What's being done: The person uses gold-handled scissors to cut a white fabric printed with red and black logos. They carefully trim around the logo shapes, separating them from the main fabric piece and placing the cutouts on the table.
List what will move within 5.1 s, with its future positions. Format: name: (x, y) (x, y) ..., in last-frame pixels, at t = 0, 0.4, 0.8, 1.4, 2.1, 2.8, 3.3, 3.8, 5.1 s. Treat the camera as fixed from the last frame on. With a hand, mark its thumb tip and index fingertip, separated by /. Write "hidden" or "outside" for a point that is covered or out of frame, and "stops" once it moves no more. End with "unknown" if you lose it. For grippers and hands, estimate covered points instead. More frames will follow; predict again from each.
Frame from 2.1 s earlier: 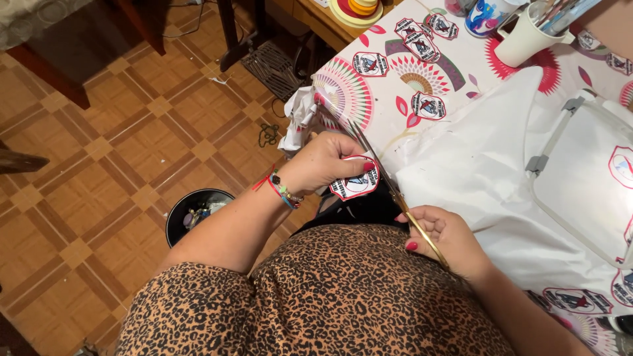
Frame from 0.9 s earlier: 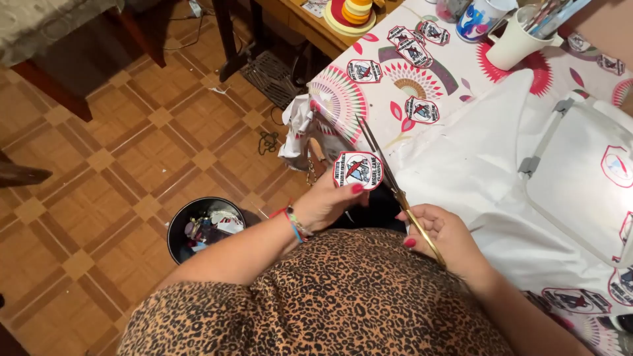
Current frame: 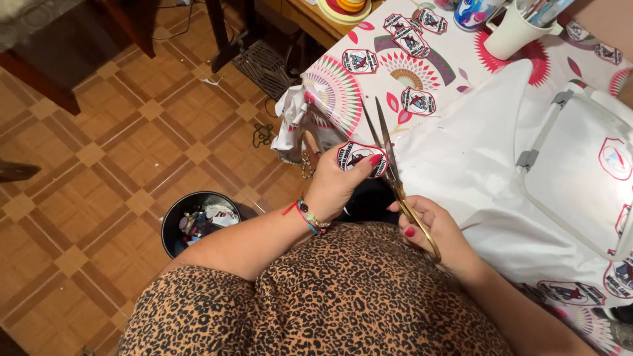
gold-handled scissors: (395, 180) (396, 182) (397, 185) (395, 190) (406, 168) (405, 222) (407, 220) (403, 223) (421, 178)
red and black logo patch: (361, 160) (360, 160) (359, 160) (353, 159) (350, 115) (385, 57) (403, 21) (394, 35) (394, 35)
red and black logo patch: (418, 102) (418, 102) (418, 102) (418, 102) (418, 102) (418, 102) (418, 102) (419, 95) (376, 156)
left hand: (375, 155)/(369, 151) (375, 156)/(370, 151) (375, 160)/(371, 151) (370, 160)/(367, 152) (353, 115)/(349, 109) (392, 42)/(392, 43) (407, 8)/(407, 1) (414, 99)/(415, 84) (387, 155)/(383, 156)
right hand: (402, 227)/(393, 209) (404, 227)/(396, 209) (402, 229)/(397, 210) (400, 236)/(398, 215) (417, 183)/(392, 193) (410, 267)/(417, 242) (417, 266)/(421, 240) (414, 266)/(415, 239) (412, 219)/(411, 192)

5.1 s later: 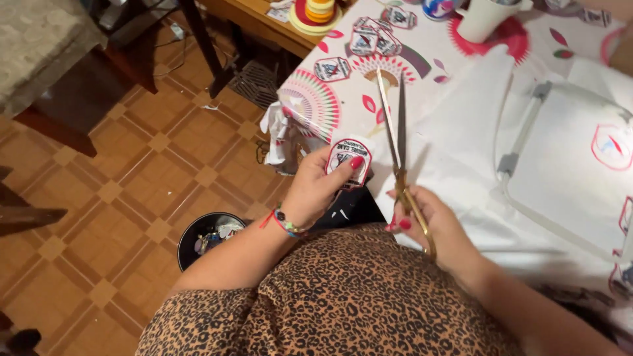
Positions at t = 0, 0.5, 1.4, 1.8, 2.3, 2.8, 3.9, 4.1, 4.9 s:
gold-handled scissors: (401, 178) (382, 179) (386, 185) (387, 186) (386, 182) (387, 187) (391, 192) (391, 194) (393, 200)
red and black logo patch: (349, 163) (350, 160) (346, 164) (349, 166) (352, 168) (350, 171) (354, 179) (352, 180) (348, 183)
left hand: (359, 162)/(357, 162) (356, 156)/(358, 154) (358, 165)/(360, 164) (359, 160)/(361, 158) (362, 164)/(363, 162) (361, 168)/(362, 165) (366, 174)/(370, 170) (363, 176)/(367, 170) (362, 182)/(365, 174)
right hand: (396, 219)/(394, 193) (382, 223)/(378, 204) (389, 232)/(388, 214) (387, 234)/(388, 213) (388, 231)/(388, 211) (391, 233)/(388, 215) (395, 239)/(393, 220) (396, 241)/(394, 221) (399, 250)/(398, 228)

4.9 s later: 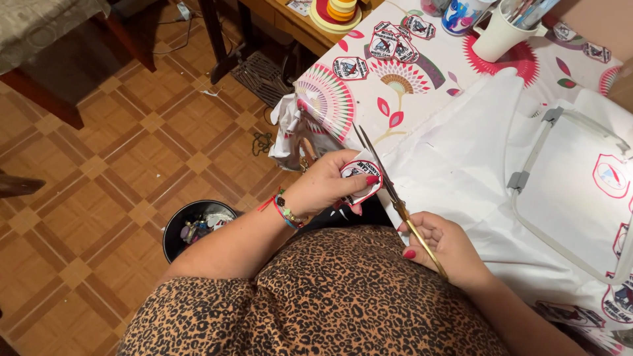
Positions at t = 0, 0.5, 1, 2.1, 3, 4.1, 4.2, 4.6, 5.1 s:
left hand: (374, 180)/(378, 173) (368, 171)/(375, 166) (376, 182)/(385, 178) (369, 165)/(365, 160) (384, 171)/(382, 169) (372, 177)/(371, 175) (370, 176)/(369, 172) (380, 188)/(379, 180) (377, 178)/(375, 175)

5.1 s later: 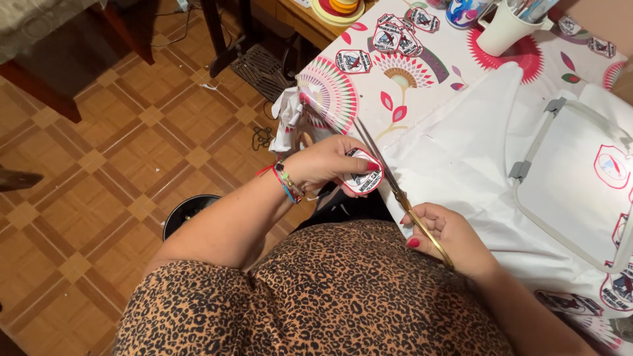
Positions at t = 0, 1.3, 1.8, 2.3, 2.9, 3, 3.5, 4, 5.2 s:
gold-handled scissors: (400, 195) (390, 182) (412, 202) (414, 253) (411, 242) (410, 241) (413, 240) (412, 247) (431, 233)
red and black logo patch: (363, 172) (352, 159) (330, 109) (351, 65) (353, 66) (354, 65) (388, 26) stops
red and black logo patch: (353, 61) (353, 61) (353, 61) (353, 61) (356, 63) (355, 64) (388, 25) hidden hidden
left hand: (379, 173)/(377, 170) (369, 153)/(366, 151) (328, 111)/(331, 103) (352, 50)/(367, 53) (368, 62)/(349, 42) (363, 71)/(348, 48) (396, 27)/outside (344, 80)/(317, 63) (323, 44)/(291, 39)
right hand: (404, 242)/(403, 223) (396, 219)/(392, 214) (430, 220)/(410, 234) (430, 301)/(433, 273) (429, 285)/(426, 258) (429, 283)/(425, 256) (430, 282)/(429, 254) (430, 289)/(429, 260) (436, 283)/(447, 259)

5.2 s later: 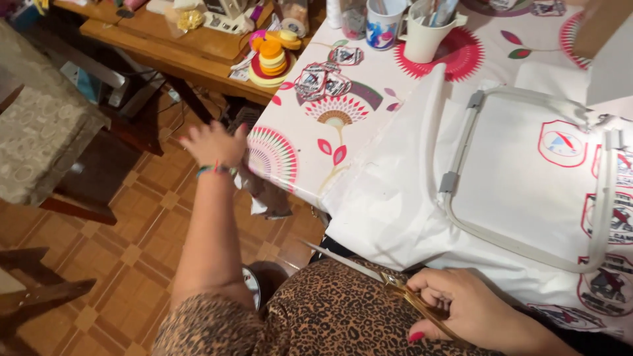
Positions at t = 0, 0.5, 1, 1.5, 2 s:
gold-handled scissors: (391, 280) (381, 289) (399, 289) (374, 264) (274, 228)
left hand: (250, 124)/(227, 126) (388, 128)/(397, 101) (341, 166)/(334, 133) (295, 261)/(303, 234) (328, 244)/(329, 247)
right hand: (404, 337)/(413, 305) (399, 345)/(405, 308) (413, 342)/(421, 310) (384, 324)/(392, 287) (408, 348)/(408, 305)

